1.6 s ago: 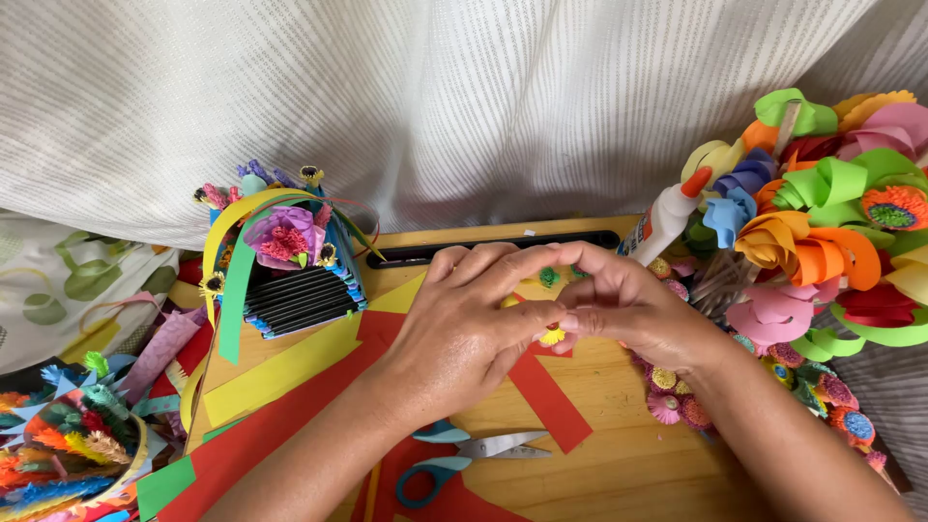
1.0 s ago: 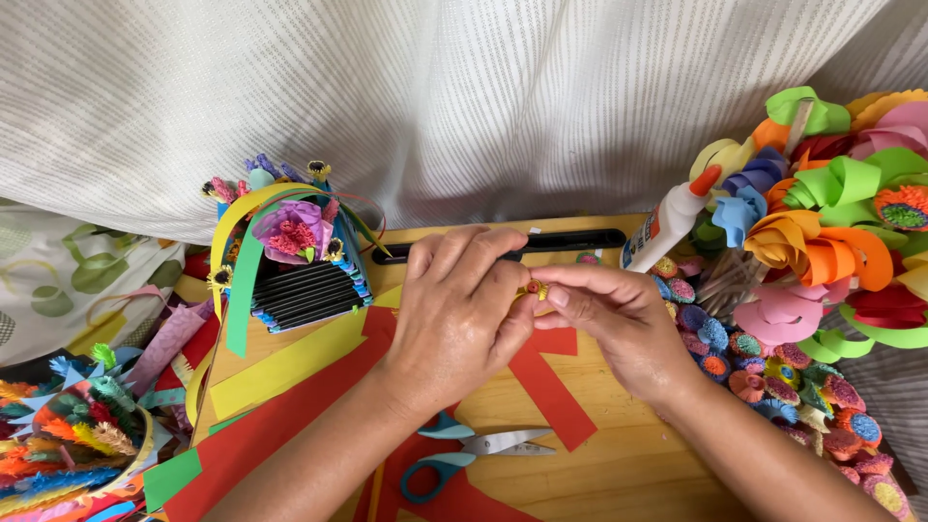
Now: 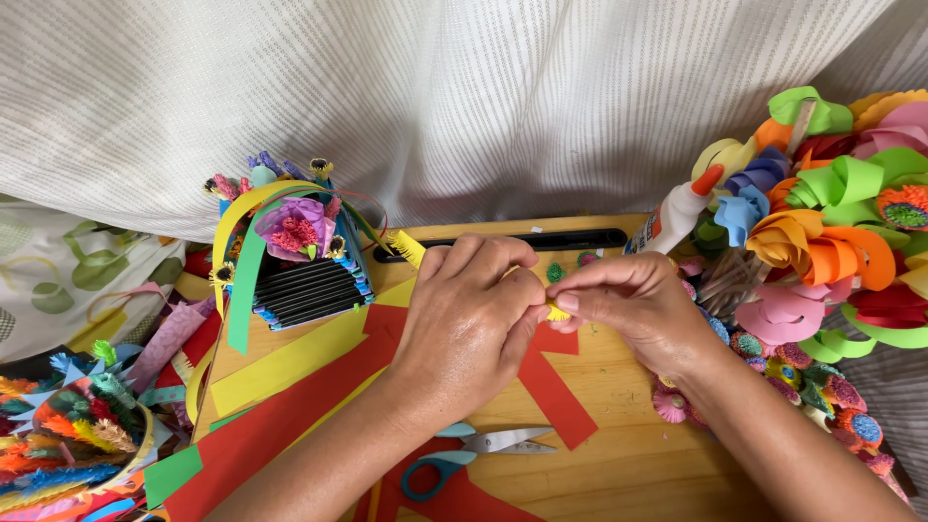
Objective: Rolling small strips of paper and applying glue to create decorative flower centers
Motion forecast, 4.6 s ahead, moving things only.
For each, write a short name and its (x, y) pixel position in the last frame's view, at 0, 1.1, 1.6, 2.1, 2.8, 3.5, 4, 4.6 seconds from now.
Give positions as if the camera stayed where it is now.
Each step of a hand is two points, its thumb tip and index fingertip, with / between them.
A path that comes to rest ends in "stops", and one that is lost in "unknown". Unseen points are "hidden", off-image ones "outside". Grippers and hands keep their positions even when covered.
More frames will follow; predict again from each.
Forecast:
yellow fringed paper coil with red center: (555, 310) (537, 285) (544, 298) (551, 299) (556, 323) (554, 321) (533, 284) hidden
left hand: (538, 305)/(530, 308) (525, 289)/(516, 279) (553, 283)/(524, 298) (539, 299)/(520, 308) (546, 293)/(522, 311) (539, 302)/(562, 299) (530, 283)/(507, 275) (548, 290)/(518, 298)
right hand: (563, 304)/(554, 288) (564, 295)/(538, 254) (556, 300)/(547, 283) (561, 288)/(556, 275) (565, 311)/(553, 303) (563, 305)/(535, 240) (560, 292)/(531, 272) (547, 300)/(543, 283)

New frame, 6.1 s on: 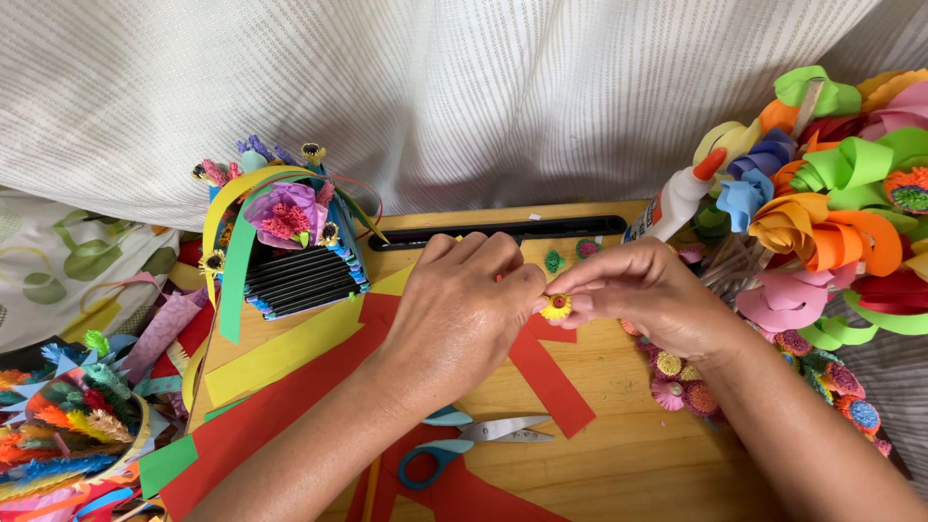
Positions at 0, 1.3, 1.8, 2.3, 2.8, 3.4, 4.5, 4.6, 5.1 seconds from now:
yellow fringed paper coil with red center: (557, 306) (535, 282) (548, 283) (554, 299) (557, 306) (551, 309) (538, 278) (539, 278) (546, 285)
left hand: (531, 287)/(523, 303) (544, 277)/(516, 278) (535, 290)/(525, 293) (532, 292)/(525, 297) (532, 284)/(525, 302) (525, 287)/(557, 293) (536, 296)/(519, 282) (536, 299)/(518, 286) (528, 282)/(520, 295)
right hand: (585, 303)/(562, 296) (549, 288)/(535, 271) (559, 273)/(555, 262) (564, 291)/(559, 281) (585, 300)/(563, 296) (560, 295)/(535, 247) (546, 271)/(543, 256) (546, 270)/(543, 255) (546, 277)/(545, 263)

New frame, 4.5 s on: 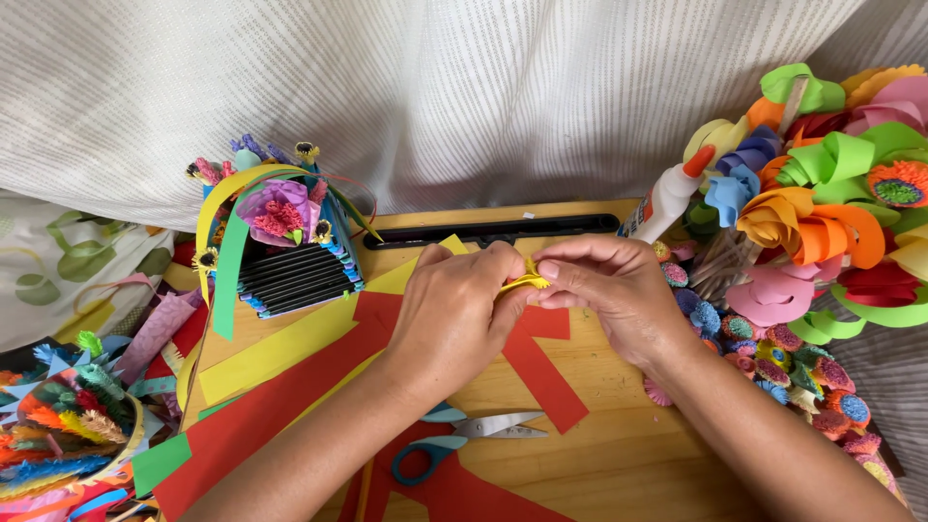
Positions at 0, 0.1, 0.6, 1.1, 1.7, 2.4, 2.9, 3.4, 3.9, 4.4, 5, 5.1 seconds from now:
yellow fringed paper coil with red center: (534, 277) (534, 277) (542, 284) (541, 288) (536, 287) (539, 299) (524, 297) (527, 295) (530, 292) (532, 290) (543, 288) (544, 288)
white glue bottle with orange tip: (664, 202) (664, 202) (664, 202) (664, 202) (664, 202) (664, 202) (664, 202) (662, 205) (614, 194) (424, 124) (436, 155) (437, 156)
left hand: (531, 295)/(514, 280) (531, 297)/(514, 284) (524, 280)/(515, 293) (510, 273)/(510, 279) (521, 302)/(519, 277) (522, 295)/(516, 296) (513, 287)/(520, 277) (642, 270)/(651, 276) (602, 217)/(611, 224) (456, 173)/(440, 134) (456, 189)/(438, 155) (457, 189)/(436, 153)
right hand: (541, 270)/(538, 255) (542, 268)/(538, 254) (541, 275)/(540, 262) (554, 283)/(545, 270) (546, 277)/(539, 265) (543, 289)/(530, 275) (529, 303)/(521, 284) (489, 337)/(489, 316) (483, 343)/(475, 319) (542, 305)/(530, 275) (549, 304)/(544, 275) (550, 304)/(546, 272)

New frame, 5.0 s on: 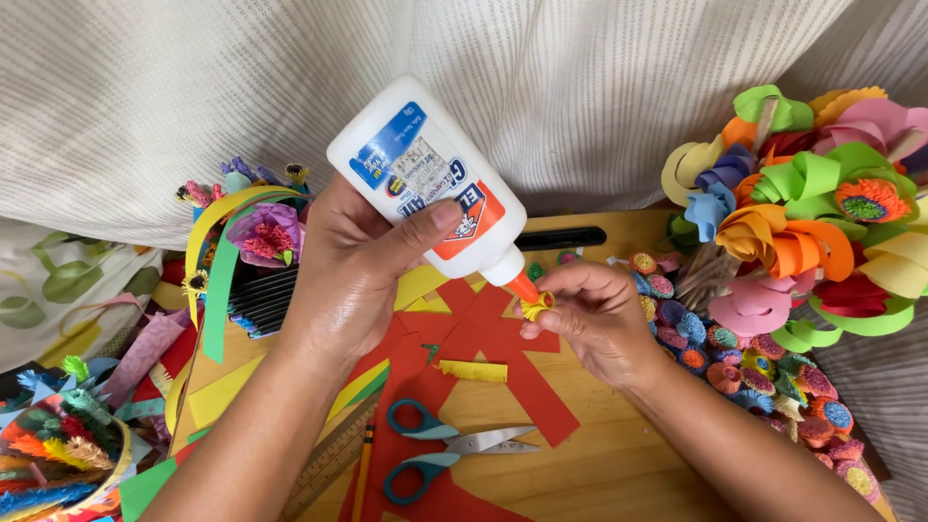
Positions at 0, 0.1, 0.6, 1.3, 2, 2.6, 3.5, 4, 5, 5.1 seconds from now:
yellow fringed paper coil with red center: (538, 304) (538, 304) (546, 298) (549, 299) (531, 293) (533, 288) (501, 309) hidden hidden hidden
white glue bottle with orange tip: (431, 181) (431, 182) (437, 188) (444, 196) (430, 185) (444, 193) (532, 239) (612, 193) (645, 218) (642, 219)
left hand: (451, 213)/(432, 179) (451, 212)/(430, 177) (465, 222)/(442, 182) (477, 236)/(447, 198) (478, 235)/(444, 200) (491, 242)/(461, 213) (504, 246)/(517, 196) (611, 219)/(618, 224) (654, 243)/(668, 248) (655, 244)/(668, 252)
right hand: (544, 321)/(538, 291) (544, 320)/(541, 289) (546, 317)/(545, 285) (547, 318)/(548, 285) (539, 303)/(534, 273) (540, 293)/(531, 274) (507, 317)/(502, 297) (480, 347)/(483, 326) stops

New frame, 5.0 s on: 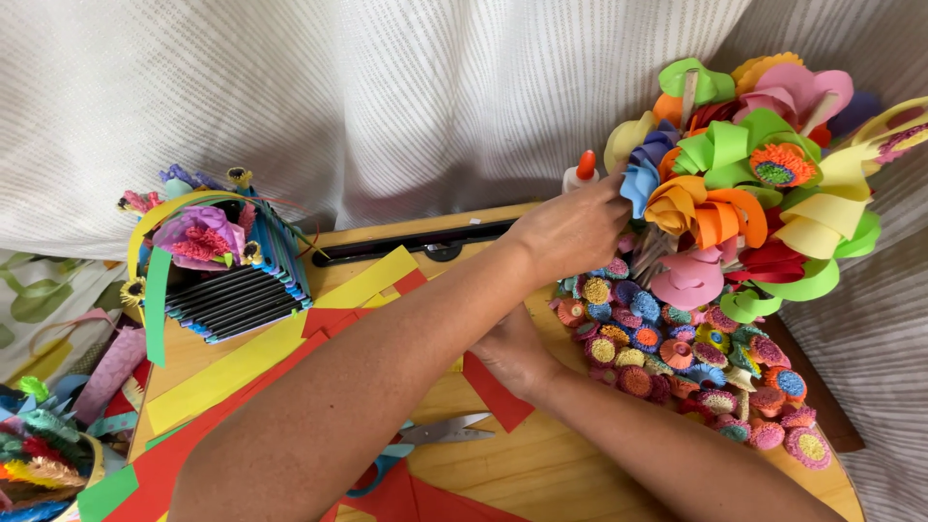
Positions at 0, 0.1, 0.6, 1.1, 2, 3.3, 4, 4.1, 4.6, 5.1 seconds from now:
yellow fringed paper coil with red center: hidden hidden hidden (431, 326) hidden (473, 262) (461, 288) (460, 290) (450, 291) (449, 291)
white glue bottle with orange tip: (583, 200) (580, 201) (481, 230) (510, 221) (565, 200) (529, 207) stops
short yellow fringed paper strip: (455, 365) (455, 365) (455, 365) (455, 365) (455, 365) (459, 360) (466, 305) stops
left hand: (595, 224)/(608, 228) (595, 226)/(607, 232) (566, 242)/(569, 248) (492, 262)/(508, 193) (532, 222)/(579, 228) (438, 369)/(439, 354) (421, 304)/(428, 301) (420, 303)/(427, 298) (430, 303)/(426, 296) (427, 297)/(419, 297)
right hand: (432, 335)/(433, 314) (434, 333)/(434, 313) (439, 333)/(439, 313) (429, 333)/(431, 314) (444, 324)/(448, 307) (479, 264)/(474, 247) (462, 300)/(455, 278) (460, 304)/(453, 282) stops

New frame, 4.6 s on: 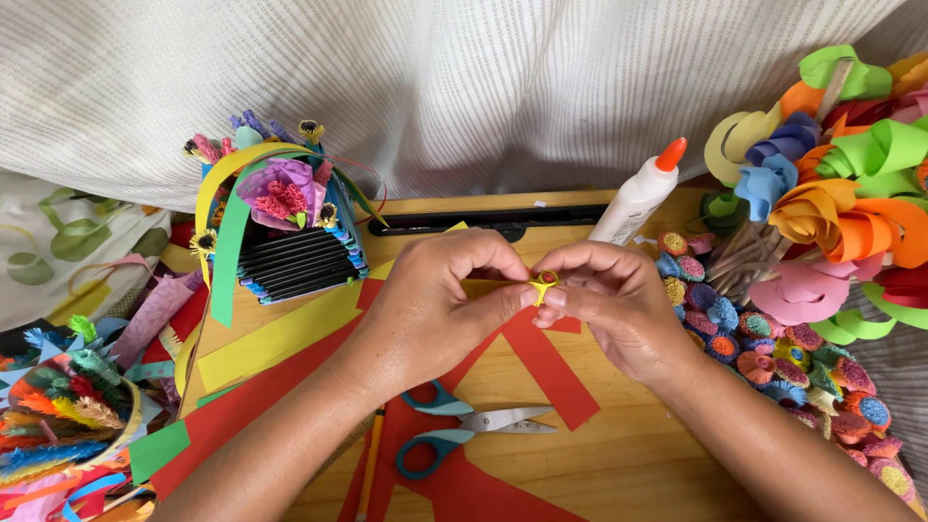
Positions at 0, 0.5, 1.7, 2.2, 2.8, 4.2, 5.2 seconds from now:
short yellow fringed paper strip: (535, 293) (534, 293) (501, 298) (530, 296) (535, 300) (532, 302) (495, 306)
right hand: (547, 296)/(539, 272) (546, 299)/(539, 273) (547, 299)/(537, 269) (549, 296)/(543, 260) (551, 302)/(557, 283) (558, 285)/(556, 262) (553, 288)/(556, 265)

